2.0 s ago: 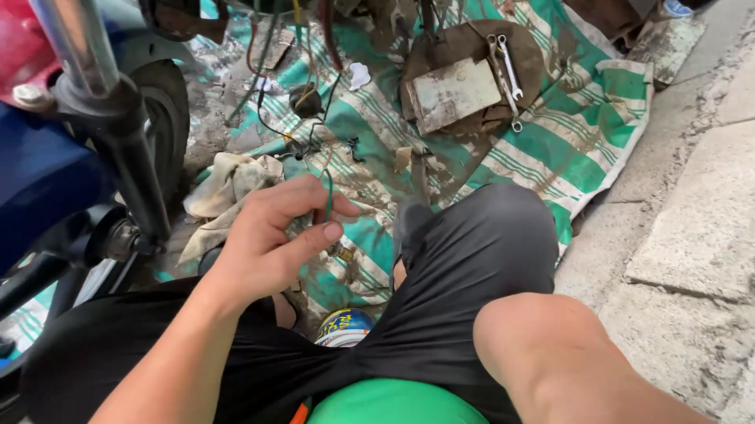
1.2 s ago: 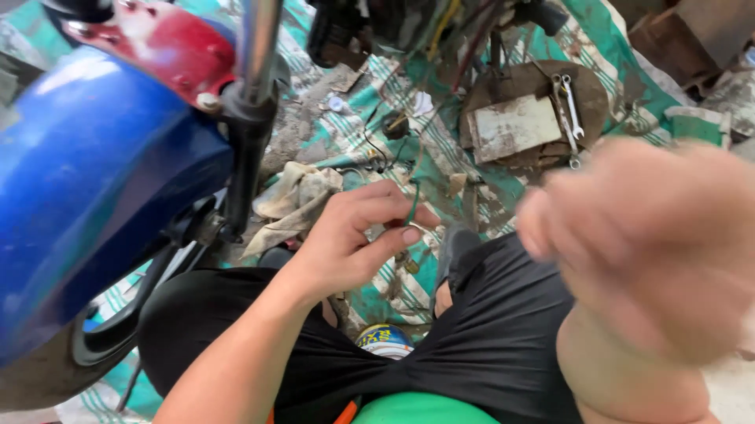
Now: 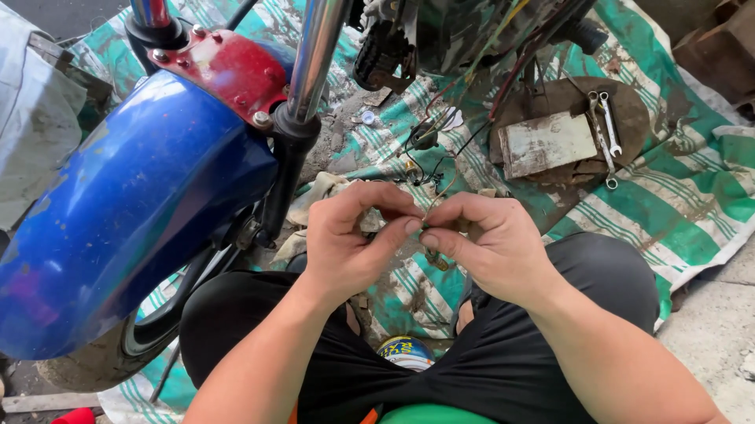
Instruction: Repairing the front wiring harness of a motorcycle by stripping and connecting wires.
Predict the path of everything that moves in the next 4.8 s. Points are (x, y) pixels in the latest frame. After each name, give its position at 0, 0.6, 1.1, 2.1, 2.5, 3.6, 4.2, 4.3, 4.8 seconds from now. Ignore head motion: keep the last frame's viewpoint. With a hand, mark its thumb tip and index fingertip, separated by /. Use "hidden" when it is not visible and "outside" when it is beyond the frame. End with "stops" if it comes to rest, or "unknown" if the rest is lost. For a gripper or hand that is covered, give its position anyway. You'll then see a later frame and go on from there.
short green wire piece: (427, 225) (434, 224) (429, 226) (461, 221) stops
long green harness wire: hidden hidden hidden (494, 153) (517, 136) stops
left hand: (422, 221)/(412, 201) (377, 205)/(370, 191) (419, 217)/(411, 205) (437, 219)/(432, 198) (453, 227)/(450, 204) (448, 227)/(444, 191) (452, 230)/(443, 191) (442, 225)/(450, 194) (457, 227)/(434, 178)
right hand: (428, 239)/(426, 224) (432, 234)/(434, 225) (430, 233)/(430, 227) (471, 217)/(459, 190) (473, 210)/(464, 202) (477, 210)/(460, 205) (473, 210)/(457, 207) stops

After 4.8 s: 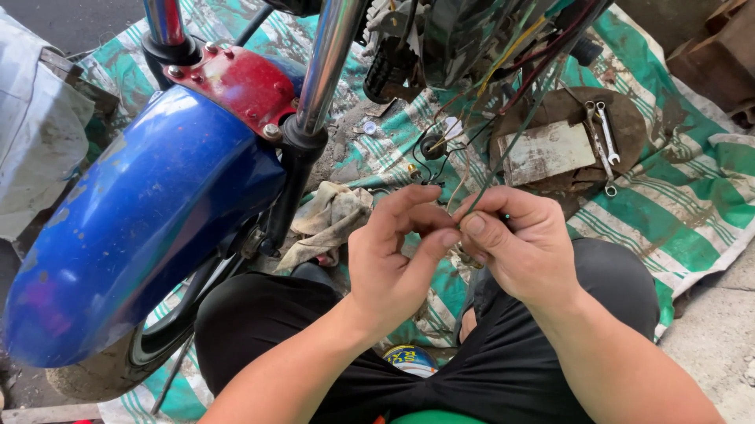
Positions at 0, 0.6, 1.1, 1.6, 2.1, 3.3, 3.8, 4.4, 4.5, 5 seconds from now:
short green wire piece: (462, 231) (459, 233) (456, 230) (461, 228) (461, 229) (487, 220) (507, 212) hidden hidden hidden
long green harness wire: (517, 139) (510, 144) (508, 146) (514, 137) (515, 130) (538, 135) (554, 122) (576, 132) (573, 127) (532, 125)
left hand: (456, 232)/(432, 185) (450, 234)/(437, 190) (445, 237)/(426, 179) (437, 233)/(443, 191) (447, 235)/(446, 188) (411, 244)/(415, 241) (381, 242)/(377, 250) (410, 221)/(377, 237) (408, 213)/(390, 219) (430, 199)/(436, 183)
right hand: (469, 218)/(455, 215) (465, 220)/(451, 218) (467, 217)/(453, 216) (470, 213)/(456, 212) (468, 213)/(456, 211) (488, 214)/(482, 210) (532, 226)/(507, 198) (576, 214)/(556, 200) (576, 214)/(557, 200) (561, 225)/(537, 210)

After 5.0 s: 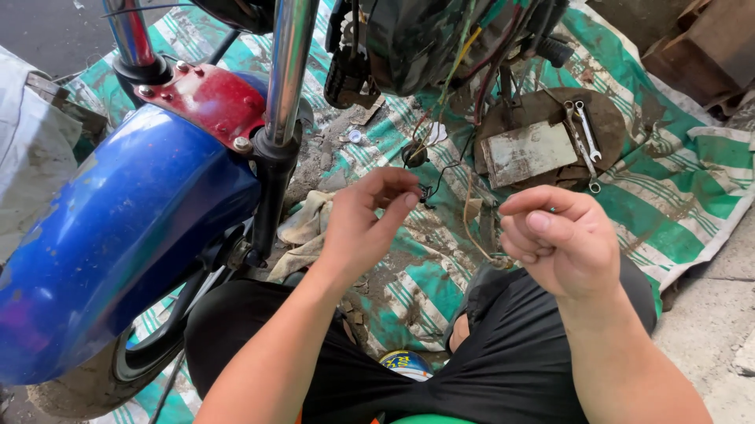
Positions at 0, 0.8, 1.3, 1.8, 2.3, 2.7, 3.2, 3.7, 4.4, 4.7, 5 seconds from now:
short green wire piece: hidden (484, 228) (506, 223) (457, 233) (435, 238) (428, 240) (444, 235) (432, 230) (434, 246) stops
long green harness wire: (505, 126) (447, 127) (450, 143) (456, 152) (470, 164) (456, 153) (476, 133) stops
left hand: (413, 203)/(418, 187) (385, 194)/(376, 148) (391, 191)/(390, 176) (414, 218)/(406, 192) (423, 235)/(404, 215) (407, 229)/(405, 212) (401, 234)/(415, 209) (426, 225)/(422, 217) (419, 229)/(399, 203) (405, 230)/(404, 200) (425, 232)/(407, 201)
right hand: (539, 222)/(515, 208) (490, 238)/(473, 226) (514, 230)/(500, 224) (465, 243)/(459, 220) (444, 250)/(435, 211) (442, 247)/(429, 207) (453, 247)/(430, 190) (436, 214)/(429, 202) stops

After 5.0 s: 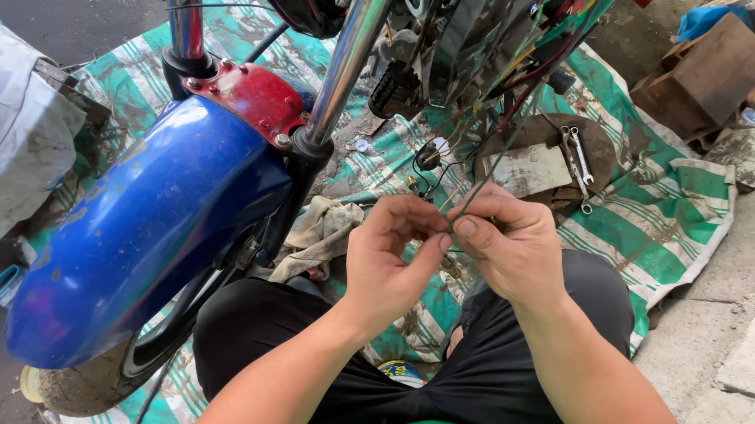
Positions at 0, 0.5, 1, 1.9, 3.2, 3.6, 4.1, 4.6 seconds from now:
short green wire piece: (455, 249) (460, 228) (448, 236) (449, 235) (450, 232) (452, 237) (450, 236) hidden
long green harness wire: (505, 148) (508, 151) (514, 152) (516, 156) (521, 153) (524, 156) (517, 160) (498, 144)
left hand: (449, 238)/(434, 208) (438, 229)/(441, 218) (434, 233)/(444, 222) (439, 233)/(436, 212) (441, 221)/(443, 201) (445, 226)/(447, 205) (438, 218)/(456, 196) (437, 186)/(454, 179)
right hand: (461, 218)/(455, 207) (485, 241)/(473, 203) (448, 250)/(450, 216) (447, 249)/(446, 221) (453, 241)/(452, 222) (451, 247)/(454, 229) (460, 261)/(453, 218) (413, 284)/(403, 279)

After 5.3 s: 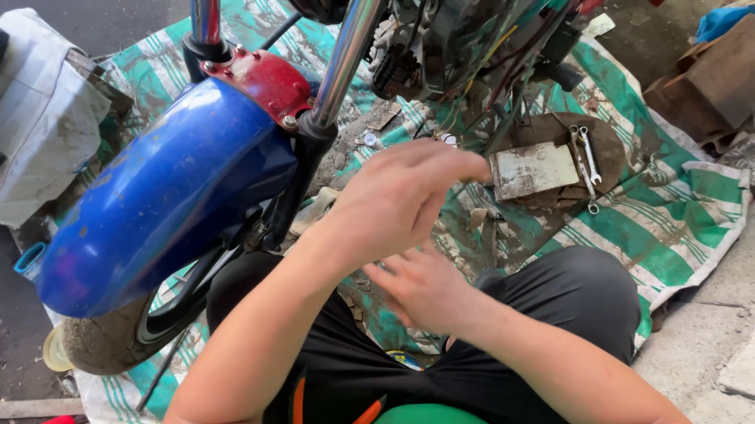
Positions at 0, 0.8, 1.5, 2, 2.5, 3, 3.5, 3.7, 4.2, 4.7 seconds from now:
short green wire piece: hidden hidden hidden hidden (500, 180) (469, 154) (459, 157) (458, 157) (458, 152) hidden
long green harness wire: (505, 127) hidden hidden (424, 120) (435, 103) (438, 99) (440, 95) (441, 92) (436, 88) (433, 88)
orange-handled wire stripper: (335, 410) (278, 398) (685, 230) (637, 182) (630, 183) (492, 180) (490, 186) stops
left hand: (451, 185)/(479, 169) (483, 168)/(491, 161) (468, 162)/(489, 144) (471, 194)/(483, 178) (476, 182)/(483, 166) (456, 168)/(468, 137) (450, 173)/(465, 141) (448, 174)/(462, 140) (449, 169)/(462, 137) (448, 164)/(454, 142)
right hand: (388, 293)/(368, 268) (333, 399)/(330, 390) (674, 273)/(630, 267) (649, 250)/(606, 252) (597, 235)/(585, 155) (464, 246)/(502, 131) (467, 245)/(489, 140) (473, 244)/(490, 141) (475, 243)/(489, 143) (479, 240)/(487, 147)

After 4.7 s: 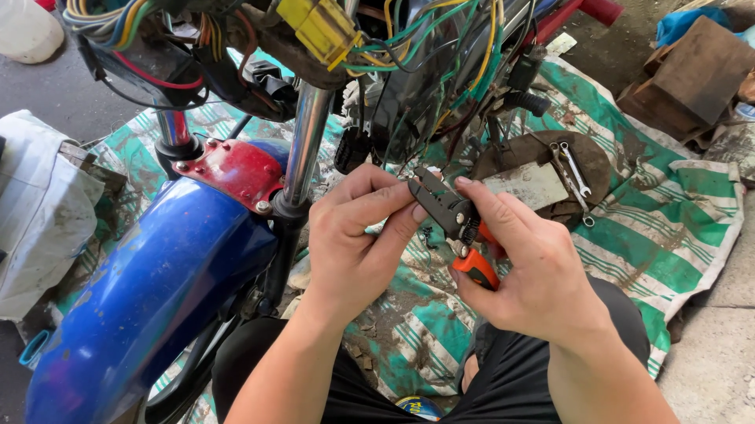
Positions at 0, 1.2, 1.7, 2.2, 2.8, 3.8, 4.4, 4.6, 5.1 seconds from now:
short green wire piece: hidden (417, 212) (423, 215) (397, 209) (401, 223) (436, 249) (452, 253) (456, 252) (452, 247)
long green harness wire: (393, 139) (424, 153) (412, 159) (381, 144) (382, 143) (399, 161) stops
orange-handled wire stripper: (465, 226) (472, 234) (474, 232) (585, 200) (317, 415) stops
left hand: (421, 209)/(422, 190) (447, 229)/(410, 227) (453, 223)/(397, 245) (443, 215)/(369, 232) (426, 216)/(392, 221) (443, 245)/(414, 246) (438, 250)/(417, 247) (443, 251)/(419, 249) (437, 244)/(419, 243)
right hand: (467, 275)/(458, 184) (478, 281)/(466, 194) (471, 281)/(471, 193) (541, 231)/(582, 148) outside/(389, 392) (476, 272)/(513, 191) (454, 269)/(470, 231) (470, 259)/(478, 248) (464, 251)/(477, 235)

